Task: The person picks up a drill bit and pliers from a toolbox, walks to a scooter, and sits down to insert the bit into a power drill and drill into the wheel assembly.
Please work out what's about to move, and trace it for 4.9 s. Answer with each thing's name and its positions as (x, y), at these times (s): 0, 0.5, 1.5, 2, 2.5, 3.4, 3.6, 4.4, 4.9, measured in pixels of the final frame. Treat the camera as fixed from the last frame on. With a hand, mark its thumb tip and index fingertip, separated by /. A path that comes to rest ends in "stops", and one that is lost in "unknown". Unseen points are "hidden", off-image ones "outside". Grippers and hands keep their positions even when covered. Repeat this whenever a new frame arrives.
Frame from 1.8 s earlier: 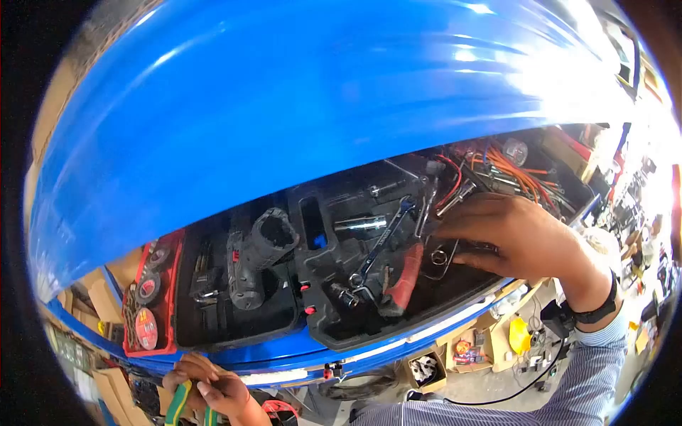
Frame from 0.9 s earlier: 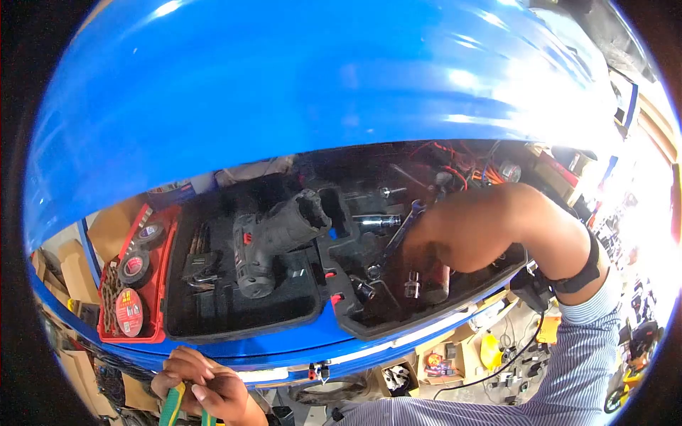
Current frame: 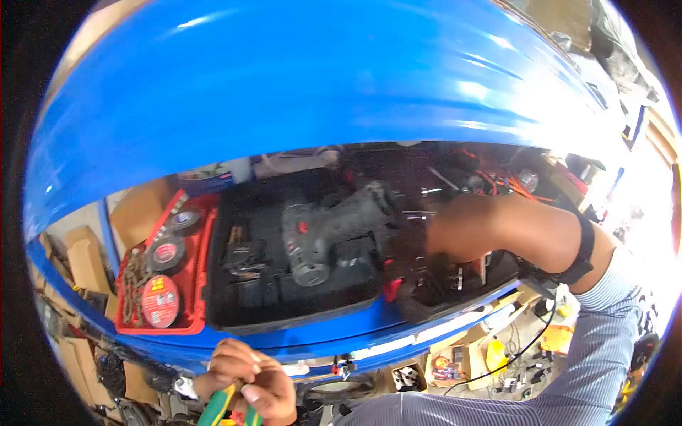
green and yellow pliers: (226, 411) outside outside outside outside outside (201, 425) (205, 424) (211, 421)
short dark metal bit: hidden hidden (372, 285) (350, 292) (449, 218) hidden hidden hidden hidden
left hand: (253, 384)/(227, 373) (251, 379)/(221, 367) (240, 375)/(220, 359) (243, 372)/(220, 357) (240, 382)/(223, 367) (265, 390)/(241, 380) (256, 392)/(236, 382) (253, 395)/(244, 389) (258, 392)/(243, 385)
right hand: (459, 253)/(448, 255) (465, 254)/(446, 254) (376, 289)/(362, 283) (360, 311)/(340, 293) (452, 223)/(436, 192) (248, 280)/(263, 259) (241, 278)/(256, 259) (249, 276)/(257, 256) (244, 274)/(252, 255)

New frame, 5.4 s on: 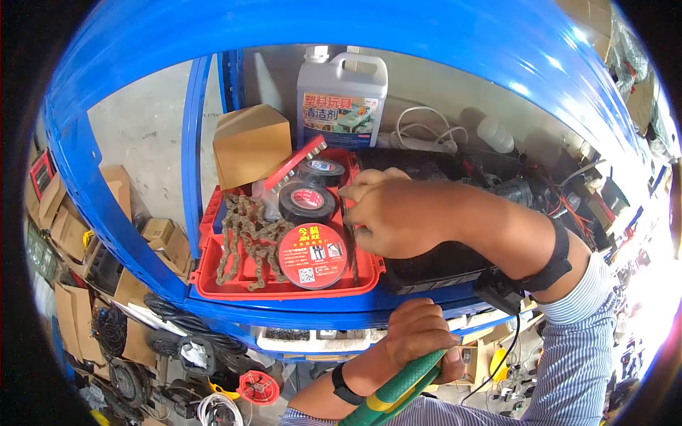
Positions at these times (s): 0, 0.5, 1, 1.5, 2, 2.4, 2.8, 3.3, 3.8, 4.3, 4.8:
green and yellow pliers: (389, 399) (393, 398) (378, 406) (383, 415) (390, 410) (393, 414) (390, 411) (360, 408) (367, 404) (372, 396) (382, 396)
long silver twist drill bit: (353, 253) (357, 249) (437, 227) (525, 251) (537, 261) (524, 258) (510, 253) (496, 246) (476, 240) (440, 239) (500, 240)
left hand: (459, 342)/(458, 335) (458, 343)/(455, 340) (462, 338)/(452, 333) (469, 327)/(442, 315) (469, 322)/(447, 312) (475, 327)/(452, 314) (467, 329)/(454, 320) (456, 346)/(450, 333) (455, 357)/(446, 351) (448, 355)/(448, 349) (455, 353)/(435, 348)
right hand: (366, 240)/(362, 224) (356, 224)/(360, 208) (469, 178)/(446, 166) (548, 213)/(527, 200) (559, 226)/(542, 215) (546, 219)/(530, 216) (536, 212)/(517, 214) (526, 208)/(516, 203) (507, 206)/(506, 195) (465, 215)/(455, 206) (533, 226)/(522, 216)

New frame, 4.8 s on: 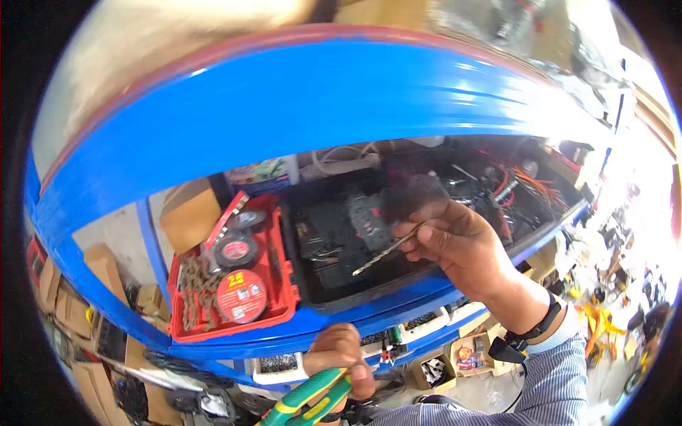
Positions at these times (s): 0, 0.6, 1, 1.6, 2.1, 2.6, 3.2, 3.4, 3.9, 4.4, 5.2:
green and yellow pliers: (304, 403) (315, 410) (548, 327) (608, 365) hidden hidden hidden hidden hidden (662, 300) (653, 302)
long silver twist drill bit: (386, 251) (564, 316) (589, 340) (598, 402) hidden hidden hidden hidden hidden hidden hidden
left hand: (372, 363)/(348, 360) (394, 353)/(363, 334) (554, 356)/(558, 348) (601, 377)/(599, 378) (625, 375)/(624, 373) (611, 344)/(607, 341) (634, 329)/(631, 329) (658, 310)/(657, 309) (640, 312)/(638, 310) (643, 291)/(641, 291) (643, 261)/(640, 261)
right hand: (425, 227)/(413, 219) (579, 302)/(576, 300) (594, 341)/(593, 337) (605, 396)/(603, 396) unknown

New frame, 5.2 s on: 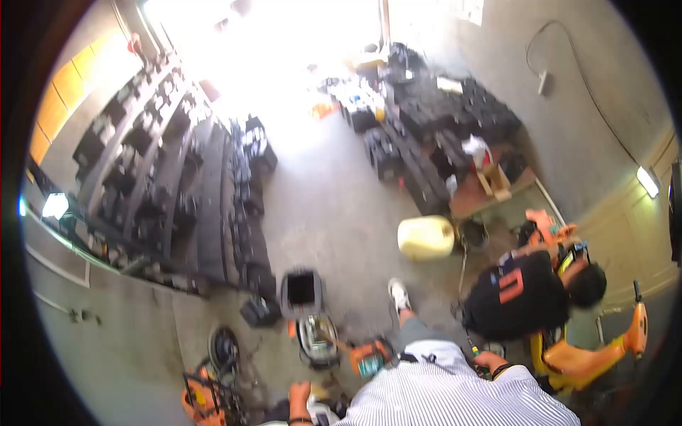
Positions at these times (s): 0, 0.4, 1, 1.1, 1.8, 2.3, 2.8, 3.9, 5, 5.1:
green and yellow pliers: (476, 353) (408, 149) (356, 93) (350, 87) (321, 60) (343, 114) (342, 52) (358, 53) (376, 30) (375, 29)
left hand: (307, 380)/(302, 384) (280, 283)/(282, 289) (251, 150)/(252, 155) (255, 114)/(253, 121) (254, 122)/(253, 125) (262, 62)/(262, 63) (260, 80)/(259, 81) (319, 30)/(319, 31) (338, 28)/(336, 30) (341, 30)/(339, 33)
right hand: (471, 364)/(474, 365) (407, 157)/(413, 157) (419, 211)/(420, 216) (395, 185)/(397, 190) (317, 61)/(324, 63) (336, 114)/(338, 117) (337, 52)/(341, 55) (354, 53)/(355, 55) (373, 30)/(374, 32) (372, 28)/(373, 31)

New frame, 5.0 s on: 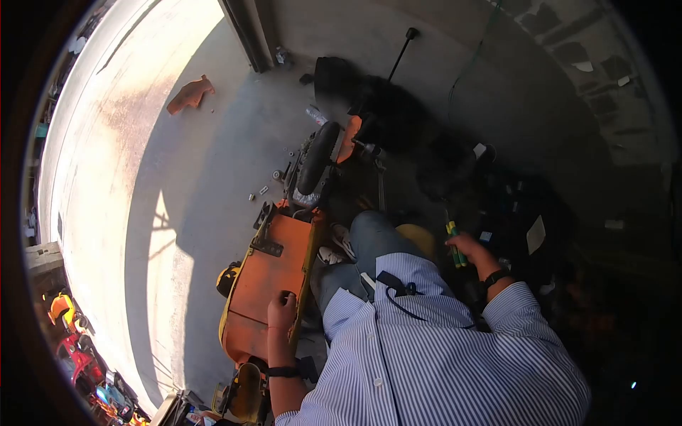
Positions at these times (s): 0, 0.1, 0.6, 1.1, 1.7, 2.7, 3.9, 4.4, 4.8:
green and yellow pliers: (453, 234) (444, 225) (443, 197) (412, 146) (382, 155) (391, 154) hidden (399, 156) (411, 151)
left hand: (292, 293)/(291, 296) (314, 291)/(310, 291) (361, 271)/(355, 281) (358, 190)/(368, 204) (357, 173)/(366, 169) (375, 160)/(374, 159) unknown
right hand: (447, 241)/(447, 242) (440, 238)/(440, 235) (459, 204)/(455, 203) (417, 150)/(413, 155) (386, 162)/(385, 160) (395, 162)/(396, 161) unknown

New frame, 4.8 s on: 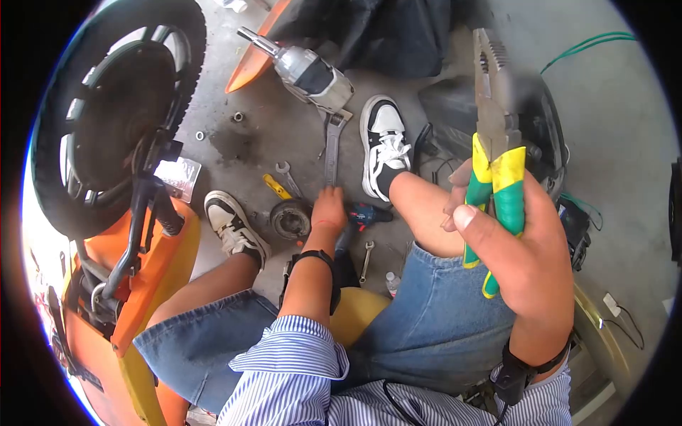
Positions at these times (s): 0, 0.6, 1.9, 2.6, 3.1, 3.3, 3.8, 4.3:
green and yellow pliers: (496, 170) (479, 165) hidden hidden hidden outside (253, 255) (233, 340)
blue cordless power drill: (360, 216) (367, 217) outside outside (159, 392) (128, 385) (133, 320) (138, 314)
left hand: (336, 205)/(334, 189) (359, 212)/(356, 207) (261, 420)/(182, 375) (306, 374)/(284, 349) (211, 376)/(188, 368) (176, 375)/(153, 364) (186, 326)/(160, 306) (189, 320)/(170, 303)
right hand: (466, 211)/(463, 186) (448, 206)/(449, 179) outside/(225, 418) outside (300, 253)/(326, 217) (307, 254)/(331, 226) (309, 206)/(320, 186) (311, 151)/(327, 150)

